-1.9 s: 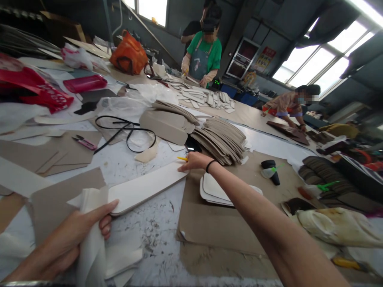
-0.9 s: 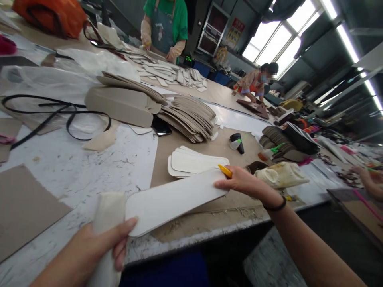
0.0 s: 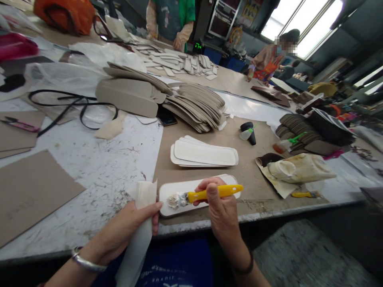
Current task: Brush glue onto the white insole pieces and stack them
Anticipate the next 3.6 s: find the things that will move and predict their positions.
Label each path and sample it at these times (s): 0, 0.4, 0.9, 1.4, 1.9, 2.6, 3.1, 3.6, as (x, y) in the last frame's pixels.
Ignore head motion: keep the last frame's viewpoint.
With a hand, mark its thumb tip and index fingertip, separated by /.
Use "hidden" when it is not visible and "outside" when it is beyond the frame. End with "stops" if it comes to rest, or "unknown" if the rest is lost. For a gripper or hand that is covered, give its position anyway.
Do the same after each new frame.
yellow glue brush: (205, 195) (218, 197) (255, 199) (195, 222) (261, 208) (264, 198) (189, 210) (195, 224)
bundle of white fabric strips: (139, 230) (140, 226) (144, 215) (145, 214) (143, 221) (144, 221) (128, 235) (151, 253)
thin white fabric strip: hidden hidden hidden hidden hidden hidden (149, 201) (176, 225)
left hand: (166, 203)/(157, 224) (165, 203)/(156, 227) (165, 205)/(156, 227) (166, 206)/(155, 229) (167, 205)/(159, 221) (169, 205)/(160, 212) (160, 220)/(151, 235) (174, 242)/(172, 244)
right hand: (210, 182)/(201, 188) (207, 189)/(211, 194) (243, 190)/(241, 192) (188, 215)/(187, 215) (249, 198)/(246, 199) (256, 187)/(252, 191) (167, 216)/(175, 221) (181, 207)/(180, 216)

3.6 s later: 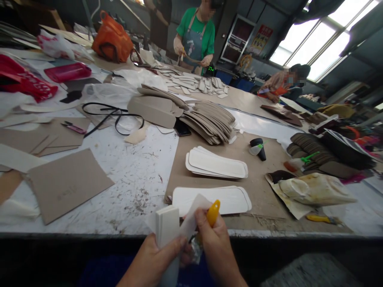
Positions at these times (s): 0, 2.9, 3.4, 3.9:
yellow glue brush: (207, 225) (257, 197) (259, 215) (264, 204)
bundle of white fabric strips: (168, 246) hidden (151, 209) hidden
white insole piece: (209, 200) (198, 206) (205, 207) (207, 199)
thin white fabric strip: (190, 223) (199, 204) (205, 206) (207, 198)
right hand: (197, 207)/(193, 217) (246, 193)/(249, 202) (242, 200)/(247, 212) (248, 188)/(251, 201)

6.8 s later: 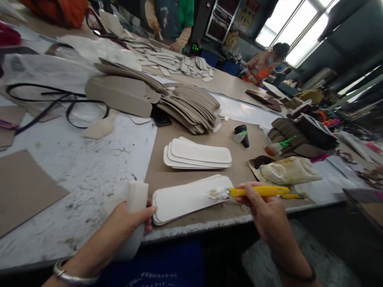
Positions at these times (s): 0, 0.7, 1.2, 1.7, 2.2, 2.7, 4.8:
yellow glue brush: (248, 191) (205, 200) (250, 197) (200, 236) (171, 225) (193, 232) (232, 188)
bundle of white fabric strips: (133, 219) (133, 217) (129, 217) (125, 216) (131, 251) (138, 253) (138, 211)
thin white fabric strip: hidden hidden hidden hidden (146, 237) (169, 241) (186, 201)
right hand: (249, 184)/(245, 186) (198, 193)/(197, 196) (242, 192)/(237, 189) (192, 235)/(187, 231) (141, 226)/(155, 229) (187, 208)/(186, 209) (228, 187)/(229, 189)

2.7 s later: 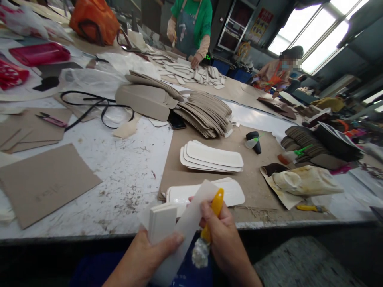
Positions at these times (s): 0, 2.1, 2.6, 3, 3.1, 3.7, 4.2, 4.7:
yellow glue brush: (209, 223) (243, 191) (239, 190) (254, 194) (255, 195) (268, 177) (264, 160) (208, 195)
bundle of white fabric strips: (160, 238) (156, 203) (156, 203) (156, 202) (156, 202) (157, 204) (156, 203) (155, 208)
white insole piece: (206, 195) (206, 195) (206, 195) (206, 195) (206, 195) (222, 165) (215, 154) (215, 154)
thin white fabric strip: (186, 231) (198, 200) (197, 201) (201, 201) (201, 201) (220, 166) (215, 154) (215, 154)
left hand: (183, 226)/(175, 233) (175, 201)/(164, 212) unknown
right hand: (205, 201)/(202, 204) (239, 190)/(240, 192) (237, 188)/(237, 189) (247, 190)/(246, 197) (248, 189)/(248, 197) (254, 165)/(259, 175) (251, 153)/(251, 165) (204, 184)/(204, 194)

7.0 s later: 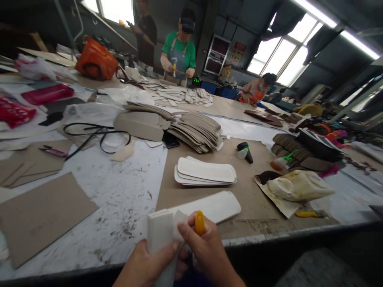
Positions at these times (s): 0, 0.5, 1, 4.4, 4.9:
yellow glue brush: (200, 226) (217, 218) (233, 211) (245, 206) (251, 213)
bundle of white fabric strips: (162, 247) hidden hidden (159, 229) (137, 227)
white insole piece: (203, 210) (203, 210) (203, 210) (203, 210) (194, 217)
thin white fabric strip: (177, 235) (202, 236) (225, 236) (204, 215) (191, 217)

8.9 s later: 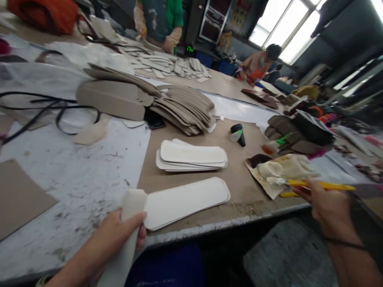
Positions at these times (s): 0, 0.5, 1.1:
yellow glue brush: (310, 184) (189, 206) (206, 202)
bundle of white fabric strips: (128, 230) (112, 245) (113, 243)
left hand: (151, 214)/(142, 234) (146, 220)/(138, 235) (145, 221)/(137, 238)
right hand: (295, 169)/(291, 175) (188, 197)/(187, 201) (199, 197)/(200, 198)

